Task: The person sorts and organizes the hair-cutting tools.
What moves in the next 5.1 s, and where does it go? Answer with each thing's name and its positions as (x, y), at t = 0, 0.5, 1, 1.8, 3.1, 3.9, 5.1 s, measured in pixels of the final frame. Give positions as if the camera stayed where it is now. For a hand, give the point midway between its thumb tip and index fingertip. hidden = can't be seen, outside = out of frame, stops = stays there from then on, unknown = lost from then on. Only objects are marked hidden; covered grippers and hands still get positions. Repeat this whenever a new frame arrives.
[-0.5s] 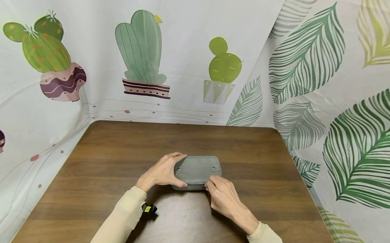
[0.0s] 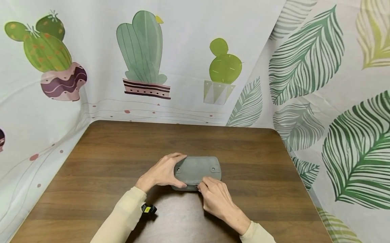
left hand: (182, 169) (182, 170) (182, 169) (182, 170) (183, 171) (191, 192) (187, 192)
right hand: (197, 188) (196, 190) (199, 180) (199, 170) stops

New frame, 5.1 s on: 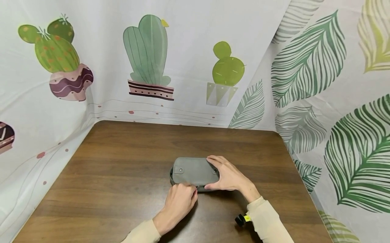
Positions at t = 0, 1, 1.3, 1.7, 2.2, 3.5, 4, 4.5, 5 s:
left hand: (189, 192) (180, 192) (178, 191) (170, 191) (166, 190) (163, 168) (166, 161) (172, 157) (177, 155)

